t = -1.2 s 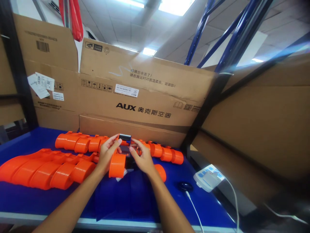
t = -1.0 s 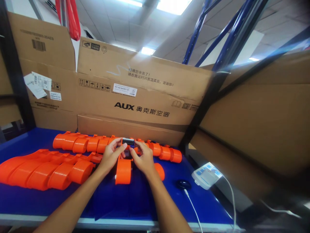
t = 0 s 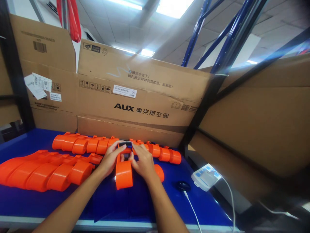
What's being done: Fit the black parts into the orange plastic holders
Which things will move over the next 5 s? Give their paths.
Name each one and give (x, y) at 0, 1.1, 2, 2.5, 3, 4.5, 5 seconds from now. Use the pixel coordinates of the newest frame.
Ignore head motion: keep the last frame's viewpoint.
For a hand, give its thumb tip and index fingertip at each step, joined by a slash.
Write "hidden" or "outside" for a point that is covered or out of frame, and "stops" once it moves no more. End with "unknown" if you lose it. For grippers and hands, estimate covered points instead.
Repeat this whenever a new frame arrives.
orange plastic holder: (124, 172) (119, 176) (115, 175) (116, 175) hidden (119, 175) hidden
small black plate: (125, 144) (125, 147) (123, 145) (124, 147) (125, 159) hidden hidden
thin metal blade: hidden hidden hidden (121, 142) hidden (131, 145) (135, 155)
right hand: (133, 153)/(129, 142) (130, 154)/(129, 148) (142, 156)/(139, 153) (128, 150)/(126, 144) (130, 161)/(127, 158) (133, 146)/(132, 146) (131, 154)/(131, 156)

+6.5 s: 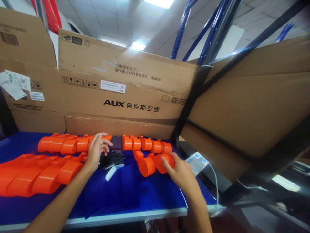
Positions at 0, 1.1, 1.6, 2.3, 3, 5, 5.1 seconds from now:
orange plastic holder: (165, 162) (159, 166) stops
orange plastic holder: (167, 148) (167, 148) (167, 148) (167, 141) (114, 142) hidden (103, 164)
small black plate: hidden hidden hidden hidden (102, 126) hidden (112, 136)
right hand: (164, 158)/(165, 154) (173, 157)/(175, 151) (170, 152)/(175, 145) (168, 141)/(172, 137) (115, 149)/(118, 134) (130, 156)/(127, 154) (131, 159)/(128, 159)

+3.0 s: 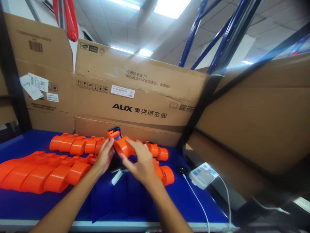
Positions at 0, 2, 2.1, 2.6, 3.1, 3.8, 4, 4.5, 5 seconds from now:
orange plastic holder: (123, 146) hidden (111, 168) (118, 167) (122, 173) (120, 174) (120, 174) (121, 176) (119, 178)
small black plate: (112, 129) hidden (120, 140) (122, 141) (124, 145) (122, 144) (122, 144) (122, 146) (124, 147)
right hand: (124, 154)/(128, 139) (137, 162)/(134, 160) (138, 165)/(135, 165) (128, 152)/(129, 143) (130, 151)/(129, 144) (129, 153)/(128, 143) (130, 153)/(128, 142) (131, 155)/(128, 145) (130, 154)/(129, 147)

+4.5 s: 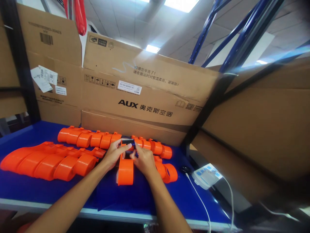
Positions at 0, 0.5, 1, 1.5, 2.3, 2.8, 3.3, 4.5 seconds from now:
orange plastic holder: (125, 170) (123, 172) (120, 172) (120, 172) (119, 171) (117, 167) (115, 162) (123, 179)
small black plate: (127, 142) (129, 143) (129, 144) (128, 144) (128, 144) (143, 148) (134, 155) hidden
thin metal blade: hidden hidden hidden hidden hidden hidden (123, 135) (135, 148)
right hand: (136, 151)/(133, 141) (134, 150)/(134, 143) (137, 148)/(134, 148) (131, 155)/(131, 157) (133, 149)/(131, 141) (142, 149)/(139, 146) (134, 154)/(132, 154) (133, 147)/(132, 146)

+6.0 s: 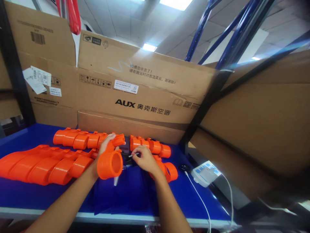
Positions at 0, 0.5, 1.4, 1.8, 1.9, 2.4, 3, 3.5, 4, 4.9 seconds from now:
orange plastic holder: (110, 162) (113, 159) (177, 141) (173, 148) (173, 150) stops
orange plastic holder: (165, 151) (165, 151) (165, 151) (165, 151) (165, 151) (165, 149) (168, 133) (123, 145) (125, 161) (122, 164)
small black plate: hidden hidden hidden hidden hidden hidden hidden (118, 128) (128, 135) (127, 136)
left hand: (115, 134)/(116, 137) (113, 132)/(112, 135) (115, 135)/(117, 133) (116, 135)/(117, 134) (117, 135)/(117, 135) (117, 136)/(119, 136) (118, 136)/(119, 138) (114, 132)/(122, 133) (124, 141)/(126, 137) (123, 139)/(123, 135)
right hand: (135, 155)/(132, 156) (134, 150)/(131, 149) (177, 137)/(183, 141) (174, 143)/(179, 149) (172, 143)/(178, 148) (163, 148)/(165, 144) (168, 131)/(173, 128) (123, 148)/(127, 138) unknown

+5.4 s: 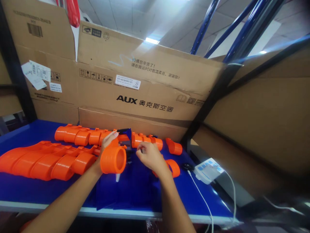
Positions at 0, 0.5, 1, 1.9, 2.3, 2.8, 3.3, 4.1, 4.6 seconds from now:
orange plastic holder: (113, 157) (119, 160) (130, 171) (127, 168) (126, 169) (124, 170) (125, 172) (119, 168) (123, 170)
small black plate: (123, 131) (126, 133) (132, 141) (128, 139) (129, 140) (129, 140) (130, 142) (127, 138) (128, 140)
left hand: (118, 131)/(119, 133) (123, 135)/(122, 133) (134, 146)/(133, 139) (131, 142)/(131, 137) (132, 143)/(132, 138) (131, 143)/(131, 138) (131, 142)/(132, 139) (126, 137)/(126, 136) (129, 140)/(130, 138)
right hand: (139, 151)/(138, 152) (136, 150)/(137, 148) (137, 147)/(136, 142) (137, 149)/(134, 138) (137, 149)/(134, 137) (136, 149)/(135, 140) (136, 148)/(134, 143) (150, 145)/(146, 144) (137, 147)/(134, 139)

